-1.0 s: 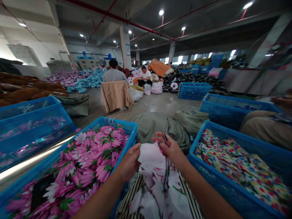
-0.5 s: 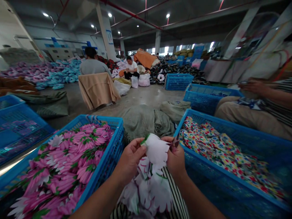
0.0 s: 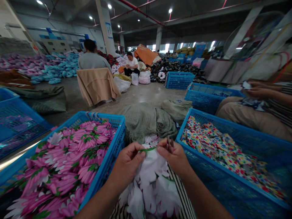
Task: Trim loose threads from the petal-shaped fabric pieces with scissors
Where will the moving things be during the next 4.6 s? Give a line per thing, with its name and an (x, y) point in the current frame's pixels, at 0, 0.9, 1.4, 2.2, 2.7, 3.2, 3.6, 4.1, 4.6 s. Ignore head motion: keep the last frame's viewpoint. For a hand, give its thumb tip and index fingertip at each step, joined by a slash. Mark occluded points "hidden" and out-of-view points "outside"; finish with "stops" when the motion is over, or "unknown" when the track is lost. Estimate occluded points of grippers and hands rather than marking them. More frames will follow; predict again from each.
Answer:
small thread scissors: (170, 143) (153, 161) (147, 157) (148, 152) (149, 149) (147, 158) hidden hidden hidden
pink and white fabric petal piece: (151, 162) (131, 163) (136, 165) (139, 168) (142, 168) (144, 166) (145, 167) stops
left hand: (147, 152)/(145, 155) (138, 145)/(140, 151) (139, 147)/(141, 153) (143, 147)/(145, 154) (143, 147)/(143, 154) unknown
right hand: (158, 148)/(160, 149) (151, 168)/(146, 164) (146, 158)/(149, 159) (148, 156)/(152, 160) (152, 155)/(152, 159) (148, 157)/(148, 169) (147, 157)/(152, 171) (147, 157)/(152, 169) (154, 152)/(155, 165)

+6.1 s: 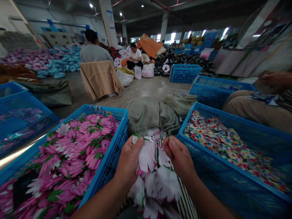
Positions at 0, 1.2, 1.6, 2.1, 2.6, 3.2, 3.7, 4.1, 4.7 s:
small thread scissors: (167, 139) (160, 141) (163, 144) (165, 146) (164, 143) (159, 149) (163, 148) (161, 152) (164, 144)
pink and white fabric petal piece: (146, 155) (157, 171) (156, 166) (150, 156) (153, 159) (152, 166) (149, 159) (146, 155) (144, 150)
left hand: (145, 138)/(144, 140) (160, 155)/(166, 153) (156, 149)/(157, 149) (144, 140)/(142, 143) (150, 146)/(150, 149) (154, 152)/(153, 158) (147, 145)/(145, 148) (140, 137)/(139, 140) (140, 137)/(136, 142)
right hand: (167, 140)/(163, 149) (159, 144)/(150, 143) (168, 137)/(158, 140) (157, 152)/(156, 147) (163, 146)/(157, 146) (161, 151)/(159, 156) (169, 145)/(165, 151) (163, 153)/(161, 159) (163, 148)/(164, 153)

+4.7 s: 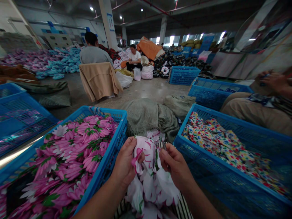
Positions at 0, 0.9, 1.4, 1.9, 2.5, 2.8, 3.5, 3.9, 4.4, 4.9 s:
small thread scissors: (163, 146) (157, 149) (156, 156) (150, 157) (158, 149) (184, 144) (182, 168) (174, 165) (167, 164) hidden
pink and white fabric petal piece: (143, 152) (149, 155) (146, 160) (134, 159) (126, 154) hidden hidden hidden hidden hidden
pink and white fabric petal piece: hidden hidden hidden hidden hidden hidden (161, 180) (156, 176) (150, 174) (152, 175)
left hand: (139, 139)/(135, 143) (154, 159)/(149, 147) (148, 153)/(148, 154) unknown
right hand: (162, 149)/(163, 155) (148, 149)/(152, 156) (149, 158)/(151, 162) (145, 159)/(143, 162) (152, 147)/(147, 147) (172, 142)/(171, 144) (170, 172)/(175, 175) (162, 164)/(165, 169) (157, 163)/(161, 167) (165, 160)/(161, 170)

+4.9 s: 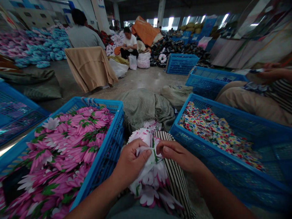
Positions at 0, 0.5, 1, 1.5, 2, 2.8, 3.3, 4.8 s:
pink and white fabric petal piece: (150, 163) (154, 167) (155, 168) (153, 164) (144, 157) (146, 159) (148, 159) (151, 158)
left hand: (151, 150)/(148, 154) (151, 161)/(153, 162) (153, 163)/(151, 165) (149, 152)/(148, 154) (143, 142)/(139, 143) (145, 148)/(143, 153) (148, 150)/(146, 155) (150, 151)/(147, 156)
right hand: (163, 148)/(158, 157) (161, 154)/(163, 163) (158, 158)/(168, 165) (158, 149)/(155, 148) (152, 147)/(156, 155) (154, 146)/(154, 153) (154, 149)/(159, 158) (162, 141)/(164, 150)

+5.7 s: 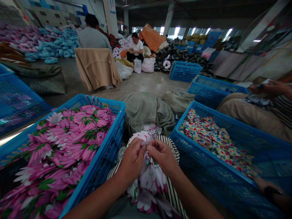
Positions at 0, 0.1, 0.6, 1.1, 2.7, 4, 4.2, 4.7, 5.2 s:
small thread scissors: hidden hidden (153, 140) hidden hidden hidden hidden (170, 143) (157, 155)
pink and white fabric petal piece: (147, 161) (147, 161) (144, 155) (147, 155) (148, 151) (111, 131) (73, 124) hidden hidden
pink and white fabric petal piece: hidden hidden hidden hidden hidden (130, 180) (130, 180) (128, 172) (145, 164)
left hand: (146, 146)/(149, 150) (147, 149)/(152, 150) (143, 144)/(142, 150) (149, 149)/(144, 153) (148, 146)/(150, 144) (103, 120)/(106, 124) (86, 120)/(77, 114) (129, 166)/(124, 172) (140, 145)/(145, 148)
right hand: (147, 146)/(151, 152) (146, 144)/(150, 150) (145, 143)/(148, 149) (148, 146)/(151, 150) (148, 145)/(147, 144) (148, 142)/(149, 150) (159, 141)/(160, 147) (162, 143)/(163, 151) (151, 155)/(148, 155)

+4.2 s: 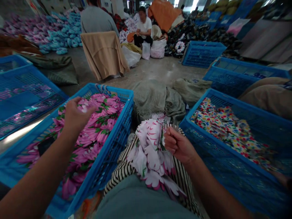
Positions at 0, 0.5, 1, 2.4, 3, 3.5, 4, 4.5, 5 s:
small thread scissors: hidden (181, 131) (166, 141) (155, 137) (157, 138) (154, 141) (161, 134) (161, 142) (161, 139)
pink and white fabric petal piece: (139, 161) (138, 155) (155, 148) (145, 143) (143, 141) (141, 140) (148, 141) (147, 139) (150, 142)
left hand: (97, 106)/(88, 100) (138, 149)/(133, 154) (149, 131)/(154, 134) (146, 126)/(145, 135) unknown
right hand: (169, 128)/(170, 134) (173, 130)/(173, 138) (161, 141)/(157, 140) (156, 140)/(151, 143) (154, 141)/(150, 135) (144, 152)/(149, 135) (156, 137)/(155, 141) (160, 144)/(157, 141) (159, 142)/(155, 142)

